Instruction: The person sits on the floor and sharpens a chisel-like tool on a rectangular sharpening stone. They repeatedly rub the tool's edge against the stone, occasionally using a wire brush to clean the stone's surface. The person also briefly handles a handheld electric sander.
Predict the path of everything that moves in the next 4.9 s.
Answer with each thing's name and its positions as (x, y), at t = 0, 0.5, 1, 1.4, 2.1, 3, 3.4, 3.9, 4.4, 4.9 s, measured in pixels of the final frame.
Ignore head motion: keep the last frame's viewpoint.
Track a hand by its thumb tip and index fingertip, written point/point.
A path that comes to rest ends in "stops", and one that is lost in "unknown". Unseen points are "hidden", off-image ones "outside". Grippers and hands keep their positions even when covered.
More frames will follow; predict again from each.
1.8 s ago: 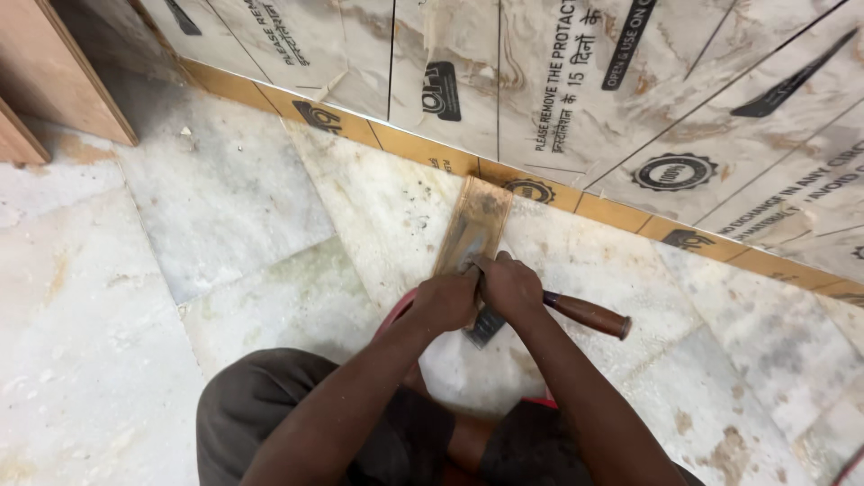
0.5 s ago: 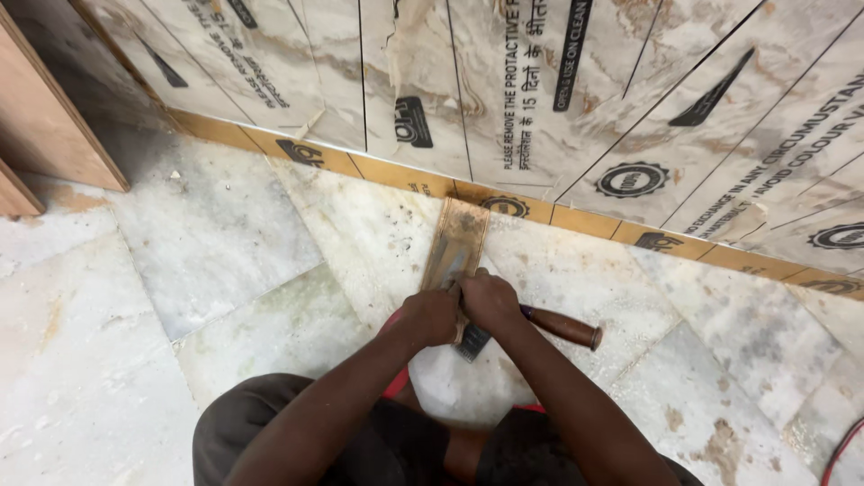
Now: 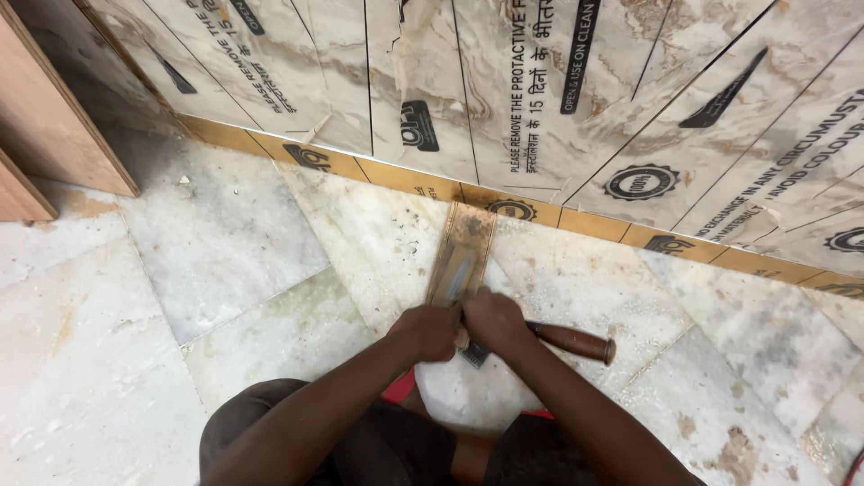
wide chisel with wooden handle: (529, 328) (531, 329) (532, 322) (533, 314) (533, 327) (533, 328) (531, 330) (534, 323) (533, 315) (533, 308)
left hand: (445, 339)/(452, 313) (440, 334)/(454, 307) (442, 332)/(454, 303) (443, 331)/(454, 302) (450, 335)/(452, 316) (442, 339)/(454, 305) (448, 335)/(452, 311) (465, 326)/(460, 300) (475, 328)/(462, 299) (469, 317)/(460, 311)

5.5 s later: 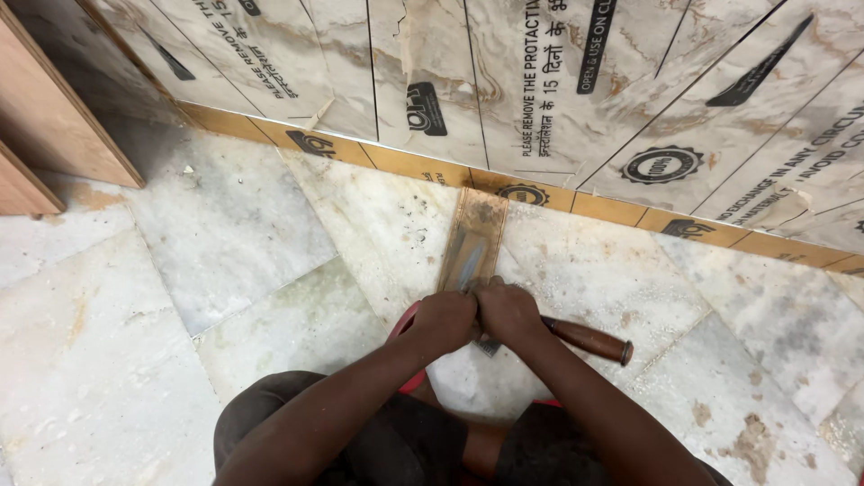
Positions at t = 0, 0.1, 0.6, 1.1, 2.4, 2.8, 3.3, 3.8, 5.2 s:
wide chisel with wooden handle: (544, 323) (542, 306) (542, 308) (564, 289) (483, 462) (465, 458) (473, 435) (658, 476) outside
left hand: (477, 324)/(465, 312) (477, 315)/(467, 307) (479, 319)/(468, 307) (496, 304)/(495, 260) outside/(501, 467) outside/(501, 467) (486, 423)/(495, 421) outside outside
right hand: (484, 305)/(480, 290) (483, 299)/(478, 281) (486, 297)/(482, 286) (504, 263)/(504, 251) (465, 458)/(463, 445) outside/(461, 457) outside/(493, 473) outside outside

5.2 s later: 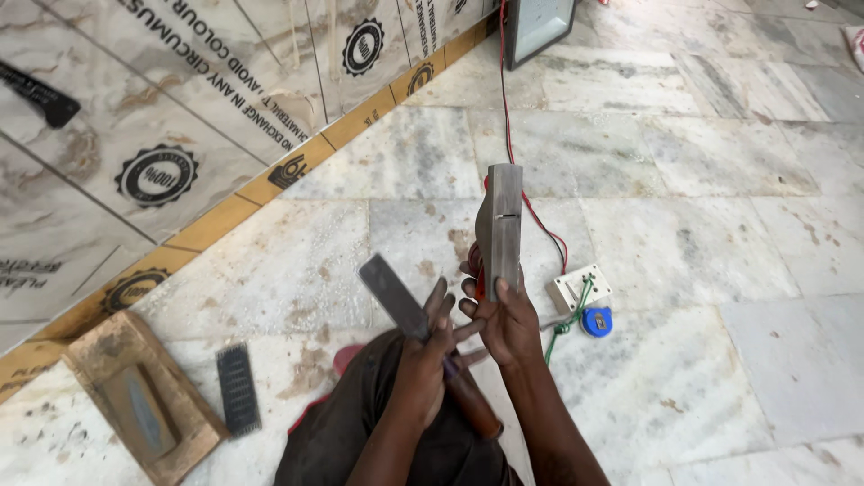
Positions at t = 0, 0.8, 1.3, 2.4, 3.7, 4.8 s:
metal hand plane with red handle: (501, 236) (457, 300) (465, 307) (571, 284) (456, 308) (457, 309)
left hand: (444, 311)/(442, 283) (446, 315)/(436, 282) (453, 322)/(440, 287) (447, 330)/(461, 300) (450, 324)/(437, 290) (451, 326)/(431, 289)
right hand: (501, 278)/(490, 248) (494, 319)/(475, 308) (497, 313)/(479, 315) (568, 293)/(535, 289) (490, 321)/(481, 302) (526, 302)/(518, 293)

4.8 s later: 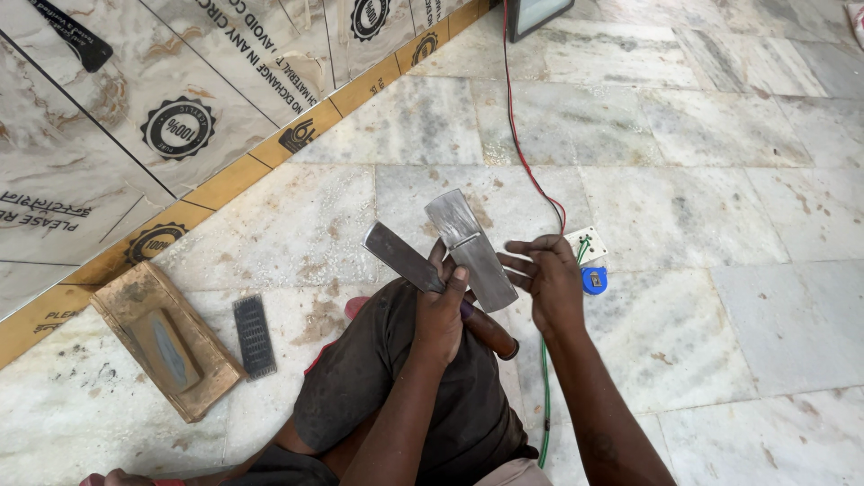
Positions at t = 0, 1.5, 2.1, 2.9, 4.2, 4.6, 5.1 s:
wide chisel with wooden handle: (447, 296) (445, 295) (445, 294) (443, 302) (419, 315) (261, 358) (176, 336)
metal hand plane with red handle: (471, 251) (467, 251) (472, 254) (462, 205) (389, 216) stops
left hand: (465, 268)/(446, 237) (462, 267)/(443, 238) (459, 263)/(454, 236) (448, 270)/(462, 247) (419, 282)/(445, 267) (275, 331)/(275, 297) (190, 359)/(149, 335)
right hand: (540, 250)/(532, 242) (550, 246)/(541, 248) (486, 278)/(480, 248) (467, 221)/(480, 206) (444, 224)/(436, 232) (233, 352)/(232, 299) (161, 313)/(154, 291)

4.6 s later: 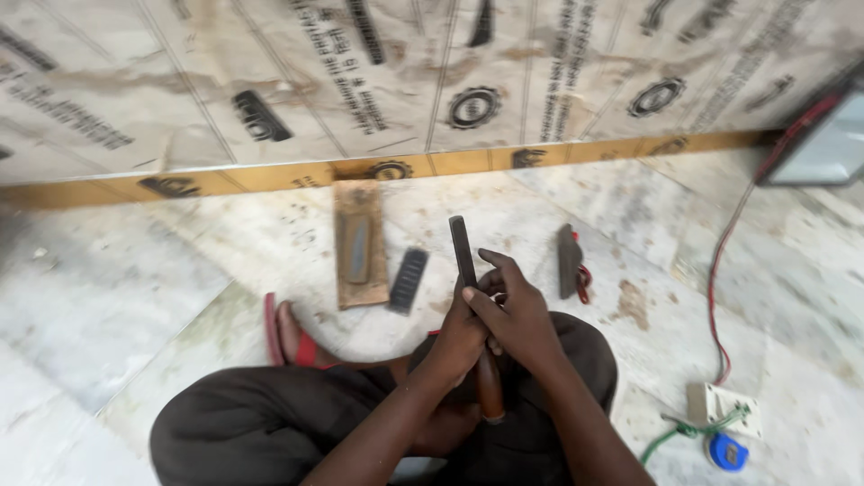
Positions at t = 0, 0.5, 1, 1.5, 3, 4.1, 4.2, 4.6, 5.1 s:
wide chisel with wooden handle: (477, 313) (416, 255) (445, 248) (441, 252) (432, 261) (446, 284) (453, 300) (527, 321) (754, 305)
rectangular sharpening stone: (356, 248) (356, 248) (346, 248) (311, 251) (359, 232) (367, 237) stops
left hand: (500, 302)/(505, 277) (418, 278)/(396, 242) (353, 269)/(327, 268) (299, 252)/(320, 266) (374, 265)/(345, 255) (385, 241)/(383, 235) (412, 252)/(410, 234) (529, 248)/(521, 239) (497, 324)/(491, 321)
right hand: (472, 296)/(485, 258) (424, 234)/(421, 216) (458, 219)/(445, 219) (452, 220)/(441, 223) (430, 229)/(428, 223) (458, 241)/(438, 252) (466, 254)/(443, 264) (506, 324)/(520, 279) (796, 295)/(790, 268)

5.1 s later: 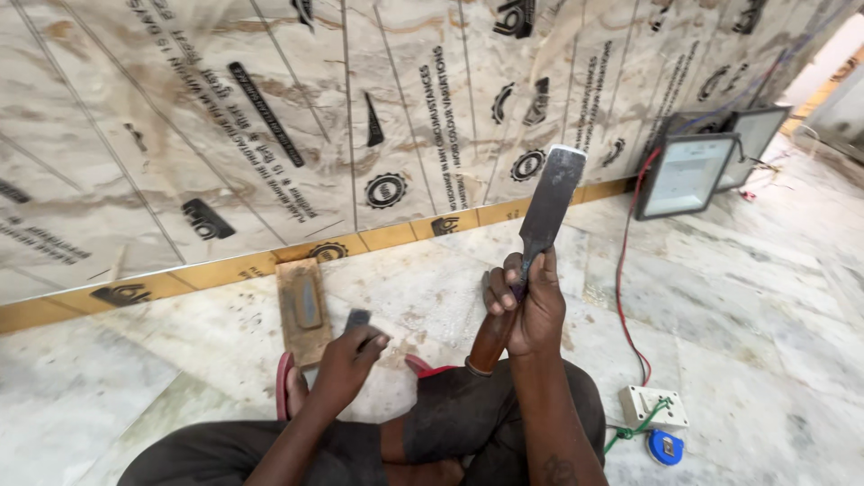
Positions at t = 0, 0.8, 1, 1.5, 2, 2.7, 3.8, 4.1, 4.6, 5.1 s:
wide chisel with wooden handle: (525, 270) (480, 252) (481, 259) (470, 269) (461, 267) (463, 268) (443, 278) (442, 277) (434, 289) (439, 280)
left hand: (384, 338)/(382, 339) (429, 322)/(433, 300) (386, 293)/(409, 312) (389, 303)/(404, 301) (394, 313)/(401, 299) (400, 318)/(406, 304) (405, 319)/(407, 297) (400, 298)/(424, 292) (393, 303)/(421, 314) (411, 319)/(409, 286)
right hand: (545, 257)/(535, 240) (490, 249)/(487, 223) (495, 259)/(486, 241) (486, 270)/(481, 250) (475, 261)/(474, 244) (474, 260)/(475, 252) (454, 266)/(464, 258) (458, 269)/(461, 260) (447, 275)/(452, 267) (476, 265)/(451, 252)

